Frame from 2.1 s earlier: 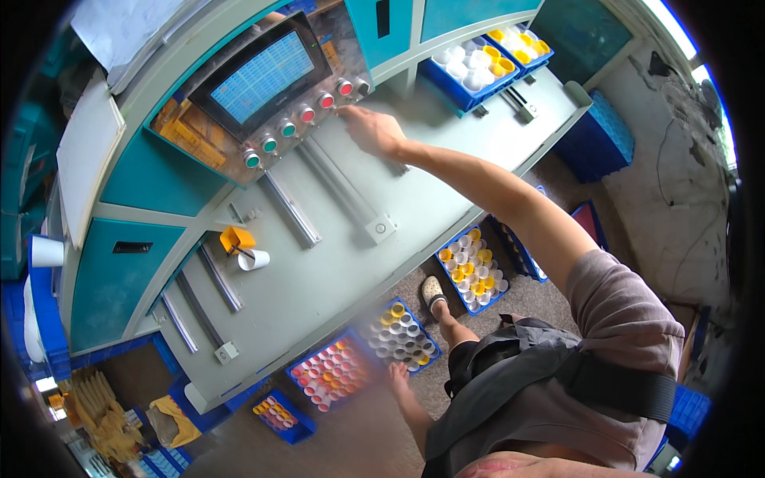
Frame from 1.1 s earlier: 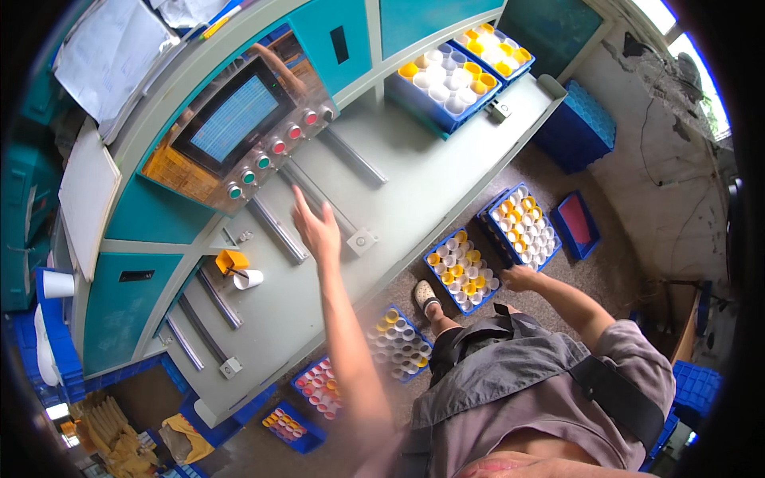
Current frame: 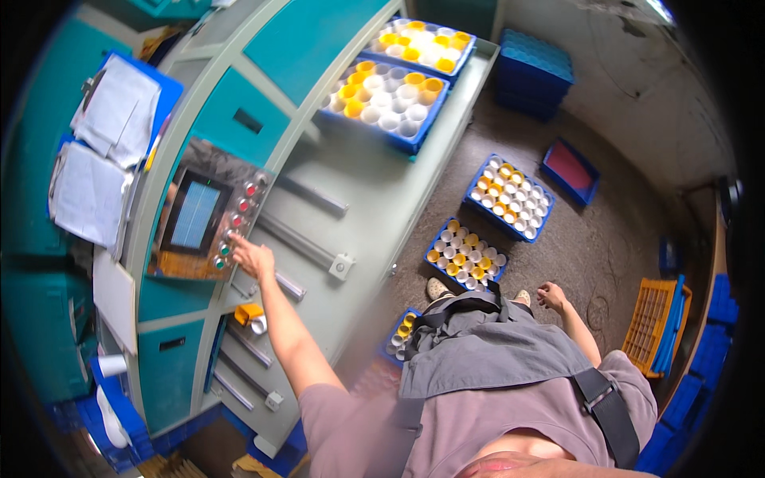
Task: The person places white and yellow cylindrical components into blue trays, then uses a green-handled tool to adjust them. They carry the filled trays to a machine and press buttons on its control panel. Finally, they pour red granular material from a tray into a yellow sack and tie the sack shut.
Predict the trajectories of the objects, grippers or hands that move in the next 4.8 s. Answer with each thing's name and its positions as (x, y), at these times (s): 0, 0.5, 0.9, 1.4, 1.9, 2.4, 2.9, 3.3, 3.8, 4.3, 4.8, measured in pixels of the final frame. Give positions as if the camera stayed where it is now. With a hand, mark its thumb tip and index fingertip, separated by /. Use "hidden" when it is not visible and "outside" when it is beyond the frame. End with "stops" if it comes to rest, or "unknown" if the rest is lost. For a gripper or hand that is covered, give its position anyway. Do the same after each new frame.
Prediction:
left hand: (261, 247)/(229, 235) (264, 250)/(229, 235) (264, 251)/(228, 236) (261, 257)/(227, 235) (258, 255)/(229, 235) (264, 251)/(232, 237) (256, 251)/(229, 236) (264, 247)/(234, 237) (260, 253)/(231, 238) (265, 251)/(238, 245) (387, 271)/(382, 267)

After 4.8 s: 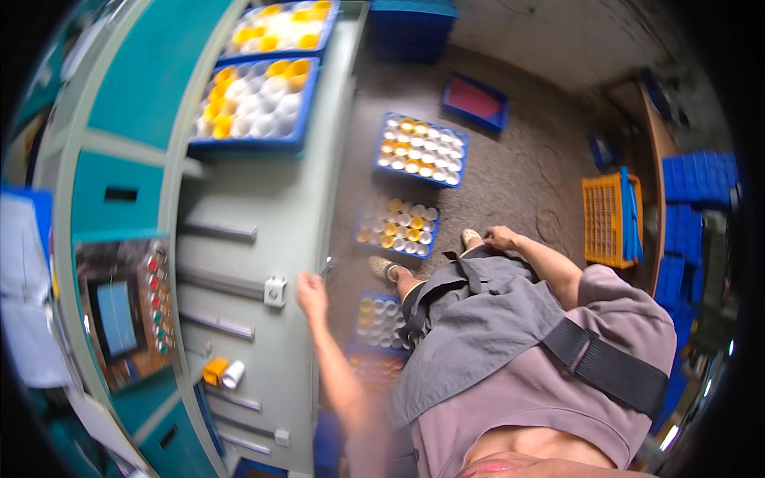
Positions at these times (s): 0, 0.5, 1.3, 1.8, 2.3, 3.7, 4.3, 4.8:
shallow blue plastic tray: (476, 102) (476, 102) (479, 105) (548, 157) (541, 325) outside outside outside
left hand: (318, 278)/(312, 275) (437, 292)/(435, 296) (533, 243)/(531, 252) (557, 242)/(549, 243) (569, 346)/(552, 347) outside outside outside
right hand: (485, 243)/(485, 239) (517, 177)/(518, 177) (503, 134)/(502, 135) (580, 174)/(580, 176) (590, 266)/(585, 262) outside outside outside

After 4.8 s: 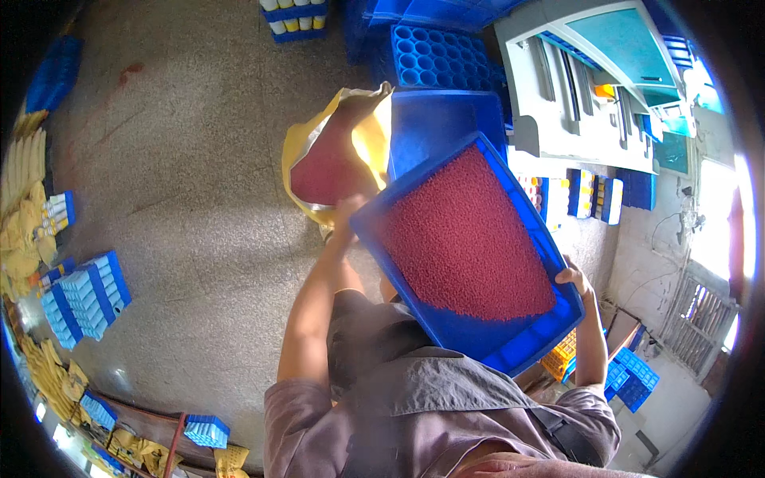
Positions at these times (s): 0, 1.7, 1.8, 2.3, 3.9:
shallow blue plastic tray: (469, 253) (360, 160) (372, 169) (423, 251) outside
yellow woven sack: (337, 158) (320, 176) (320, 180) (382, 122) (382, 122)
left hand: (364, 207)/(358, 203) (391, 235)/(393, 228) (357, 241)/(362, 225) (363, 289)/(357, 273) outside
right hand: (560, 277)/(535, 247) (403, 207)/(374, 152) (401, 220)/(377, 173) (478, 311)/(498, 269) (322, 397)/(312, 385)

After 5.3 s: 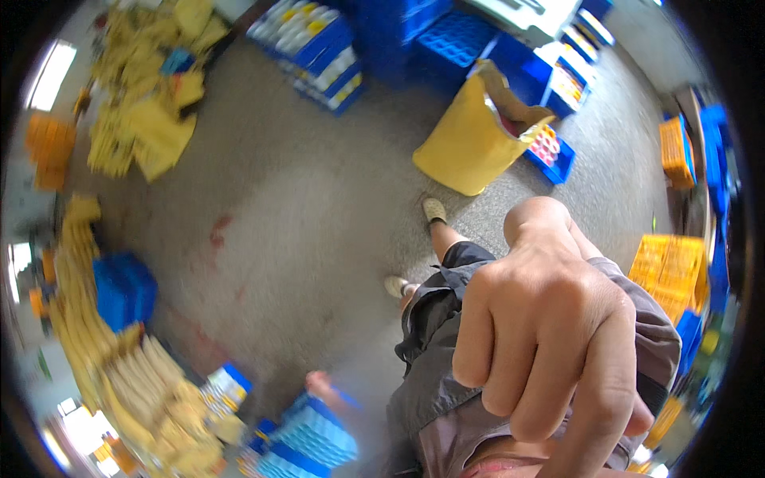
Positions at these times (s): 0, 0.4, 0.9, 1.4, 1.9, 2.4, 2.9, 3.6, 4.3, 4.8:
yellow woven sack: (480, 134) (480, 134) (480, 134) (480, 134) (480, 134) (480, 134) (480, 134) (490, 133) (489, 120) (476, 130)
white plastic string: hidden hidden hidden outside outside (477, 46) (424, 95) (452, 113) (482, 134) (433, 97)
left hand: (310, 372)/(312, 371) (315, 238)/(321, 241) outside outside outside (439, 25)/(443, 26) (447, 108)/(444, 101) (459, 107)/(464, 107) (471, 108)/(473, 108) (429, 111)/(431, 117)

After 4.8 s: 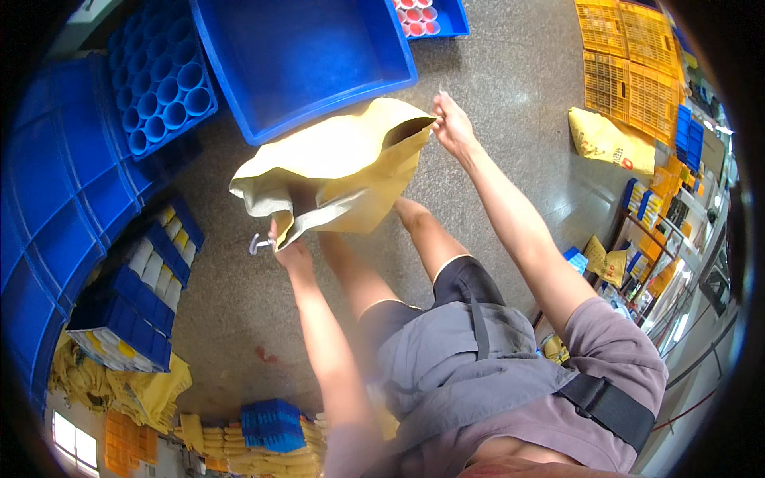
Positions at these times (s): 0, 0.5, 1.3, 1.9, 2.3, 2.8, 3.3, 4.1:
yellow woven sack: (335, 170) (336, 175) (327, 181) (351, 172) (336, 171) (330, 177) (329, 171) (293, 184)
white plastic string: (259, 244) (264, 177) (267, 166) (413, 219) (291, 163) (249, 194) (269, 163) (284, 144)
left hand: (269, 227)/(277, 217) (303, 183)/(306, 165) (296, 161)/(309, 143) (315, 161)/(332, 163) (290, 192)/(284, 180) (274, 211)/(275, 203) (277, 177)/(267, 172) (300, 149)/(301, 151)
right hand: (443, 93)/(433, 98) (371, 127)/(368, 126) (364, 174)/(353, 169) (416, 202)/(430, 165) (389, 119)/(381, 111) (362, 150)/(326, 139) (362, 135)/(346, 145) (306, 163)/(309, 155)

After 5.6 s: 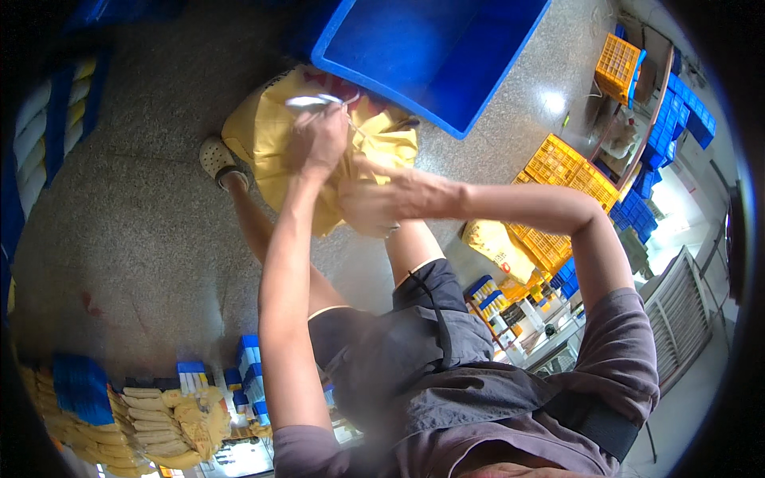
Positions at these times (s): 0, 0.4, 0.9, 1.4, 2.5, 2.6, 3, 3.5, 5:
white plastic string: (317, 102) (339, 110) (328, 115) (354, 147) (363, 173) (362, 185) (356, 206) (350, 191) (320, 111)
left hand: (345, 109)/(339, 118) (337, 103)/(333, 112) (330, 119)/(344, 121) (338, 115)/(340, 106) (297, 194)/(305, 218) (294, 216)/(299, 240) (281, 241)/(284, 263) (277, 190)/(298, 171) (357, 171)/(349, 165)
right hand: (374, 202)/(350, 204) (403, 175)/(391, 163) (360, 109)/(350, 100) (352, 99)/(351, 121) (429, 101)/(429, 114) (428, 95)/(427, 107) (411, 99)/(413, 110) (410, 58)/(412, 76) (349, 151)/(350, 150)

